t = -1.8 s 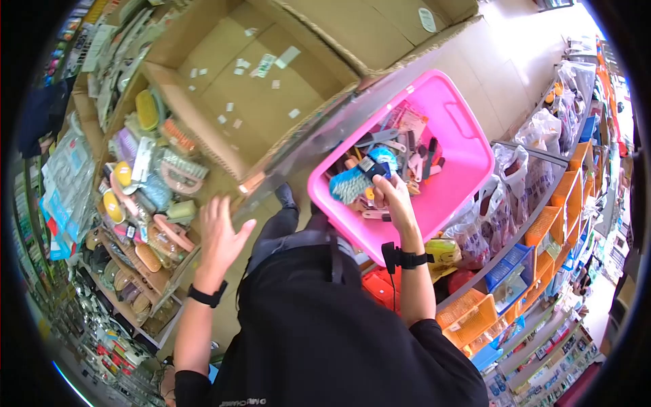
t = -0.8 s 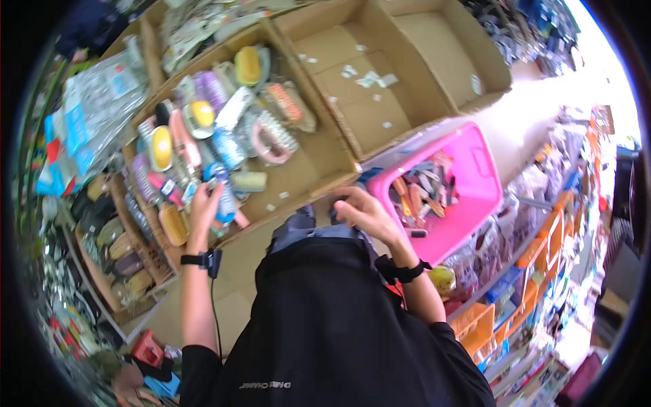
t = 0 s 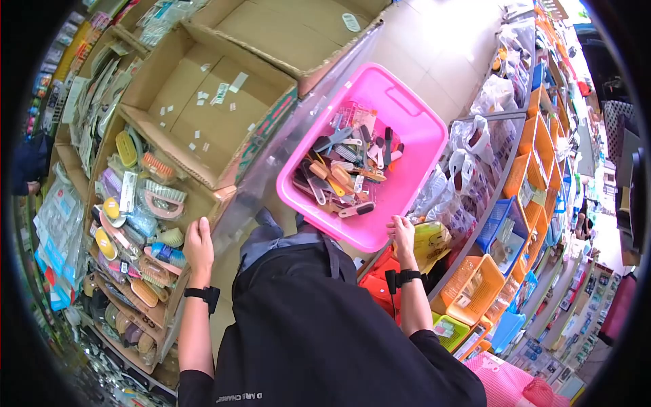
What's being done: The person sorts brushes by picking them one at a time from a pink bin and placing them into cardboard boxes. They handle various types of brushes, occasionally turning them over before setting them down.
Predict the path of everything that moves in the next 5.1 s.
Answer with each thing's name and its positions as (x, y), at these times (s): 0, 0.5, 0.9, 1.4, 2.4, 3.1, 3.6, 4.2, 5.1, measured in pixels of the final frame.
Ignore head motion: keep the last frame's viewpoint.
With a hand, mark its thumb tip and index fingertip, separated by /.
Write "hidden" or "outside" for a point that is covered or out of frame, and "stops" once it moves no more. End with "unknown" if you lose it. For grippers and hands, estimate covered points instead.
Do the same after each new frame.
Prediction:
pink plastic bin: (363, 158) (363, 158) (363, 158) (363, 158) (362, 159) (362, 158) (361, 161) (357, 165) (373, 147)
right hand: (393, 216)/(389, 218) (396, 214)/(391, 220) (396, 215)/(390, 220) (396, 214)/(390, 220) (395, 214)/(391, 220) (395, 214)/(391, 220) (368, 229)/(370, 227) (341, 243)/(351, 234) (360, 221)/(368, 210)

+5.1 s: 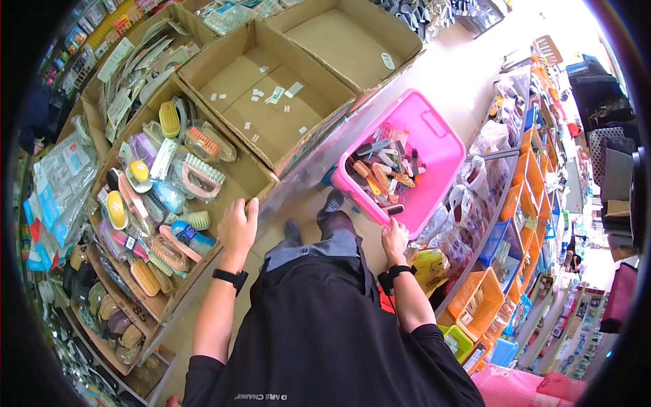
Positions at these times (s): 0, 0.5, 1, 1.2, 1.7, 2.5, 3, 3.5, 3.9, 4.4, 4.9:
pink plastic bin: (400, 165) (413, 153) (417, 149) (419, 147) (418, 149) (421, 146) (425, 141) (418, 145) stops
wooden handled brush: (380, 176) (380, 176) (380, 176) (380, 176) (380, 176) (380, 176) (380, 176) (380, 176) (380, 176) (417, 150) (395, 110)
left hand: (255, 202)/(247, 205) (256, 201)/(250, 205) (253, 197)/(245, 208) (254, 195)/(246, 206) (254, 193)/(247, 206) (255, 194)/(248, 205) (253, 195)/(247, 206) (272, 181)/(256, 173) (322, 186)/(308, 178) (342, 164)/(330, 157) (385, 139)/(373, 131)
right hand: (386, 228)/(393, 219) (396, 212)/(404, 205) (397, 215)/(400, 204) (398, 214)/(397, 202) (398, 213)/(396, 202) (409, 206)/(407, 200) (408, 200)/(406, 194) (412, 174)/(411, 174) (406, 178)/(403, 181) (420, 166)/(419, 173) (411, 134)/(406, 142)

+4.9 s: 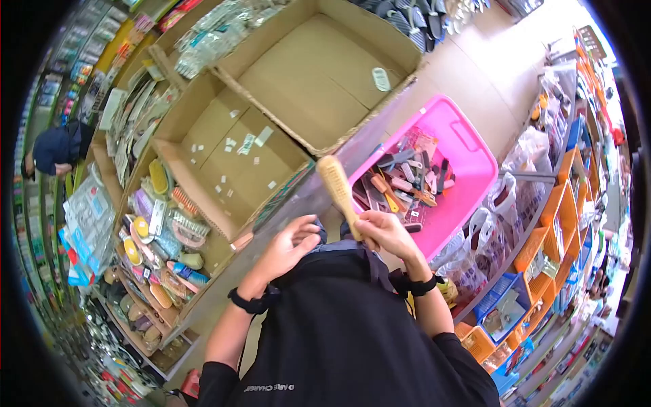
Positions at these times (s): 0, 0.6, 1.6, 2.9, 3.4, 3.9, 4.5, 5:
wooden handled brush: (340, 193) (209, 158) (207, 150) stops
grey brush with tag: hidden hidden hidden (312, 183) (218, 152) (214, 140) stops
left hand: (316, 239)/(313, 219) (216, 161)/(221, 169) (281, 211)/(286, 207) (332, 208)/(332, 208) (236, 156)/(236, 167) (220, 145)/(221, 155) (287, 200)/(275, 193) (291, 195)/(275, 188)
right hand: (360, 224)/(355, 229) (307, 230)/(309, 224) (423, 201)/(421, 201) (350, 214)/(353, 215) (298, 207)/(302, 199) (348, 233)/(349, 230) (421, 228)/(420, 226) (414, 225)/(411, 228)

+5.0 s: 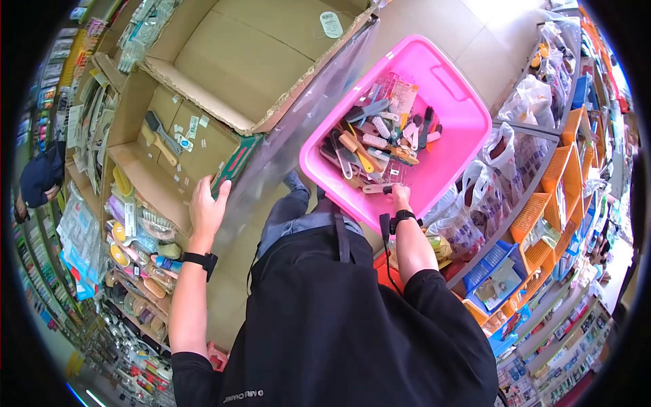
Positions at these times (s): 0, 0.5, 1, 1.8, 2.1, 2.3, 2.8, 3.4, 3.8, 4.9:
short cream brush with dark bristles: (379, 188) (381, 185) (380, 187) (394, 184) (289, 220) (251, 225) (153, 145) (171, 124) stops
left hand: (228, 183)/(215, 177) (228, 182)/(214, 176) (228, 182)/(215, 178) (224, 191)/(205, 171) (279, 242)/(270, 202) (253, 240)/(254, 226) (157, 147)/(164, 145) (171, 126)/(178, 129) (186, 174)/(192, 171) (218, 184)/(215, 180)
right hand: (393, 185)/(391, 189) (391, 181)/(389, 185) (392, 185)/(387, 187) (410, 193)/(408, 196) (323, 227)/(326, 228) (279, 237)/(284, 229) (262, 254)/(268, 235) (292, 245)/(302, 228) (368, 172)/(368, 168) (372, 164)/(370, 169)

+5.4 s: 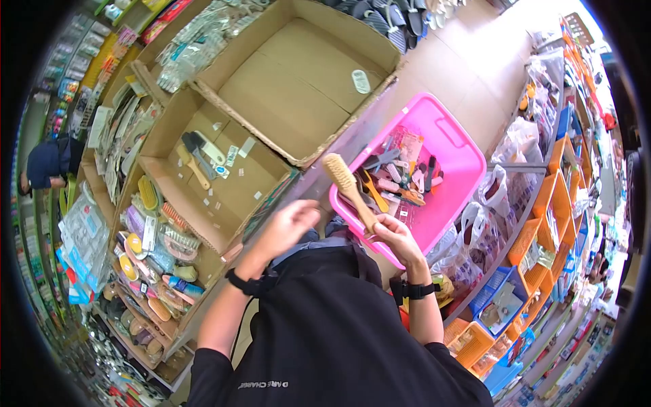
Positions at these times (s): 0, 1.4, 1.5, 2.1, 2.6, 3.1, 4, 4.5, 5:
wooden handled brush: (351, 192) (184, 175) stops
green brush with black bristles: (429, 173) (429, 173) (429, 173) (429, 173) (429, 169) (434, 166) (208, 175) (207, 138) (212, 130)
left hand: (315, 216)/(317, 205) (220, 170)/(214, 159) (254, 191)/(250, 179) (275, 194)/(266, 190) (274, 195)/(265, 193) (275, 195)/(265, 192) (240, 195)/(253, 199) (222, 144)/(227, 151) (228, 158)/(229, 157)
right hand: (377, 225)/(370, 224) (357, 218)/(354, 216) (372, 211)/(368, 209) (427, 191)/(426, 191) (425, 184)/(421, 188) (433, 184)/(428, 185) (266, 226)/(267, 217) (301, 222)/(304, 217) (334, 216)/(333, 216)

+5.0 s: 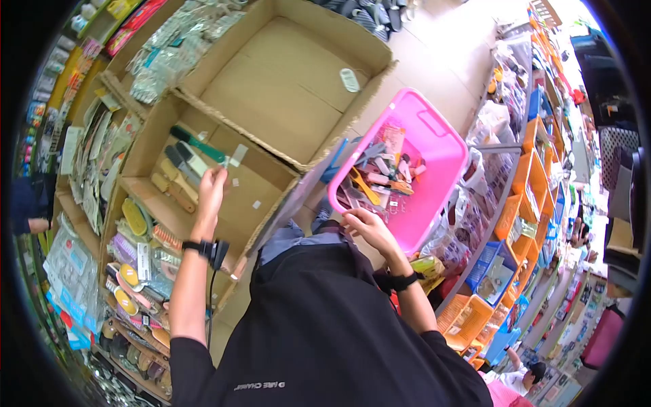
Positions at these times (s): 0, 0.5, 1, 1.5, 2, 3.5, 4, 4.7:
long white brush with dark bristles: (405, 166) (405, 166) (405, 166) (421, 168) (376, 151) (209, 139) stops
left hand: (226, 170)/(224, 169) (290, 200)/(271, 194) (287, 198)/(270, 196) (292, 198)/(274, 195) (300, 202)/(279, 186) (273, 194)/(267, 187) (293, 202)/(271, 189) (292, 201)/(275, 191)
right hand: (348, 217)/(344, 217) (408, 186)/(406, 184) (405, 178)/(402, 181) (420, 178)/(416, 181) (394, 187)/(387, 187) (373, 200)/(369, 201) (399, 180)/(389, 183) (401, 174)/(396, 176)

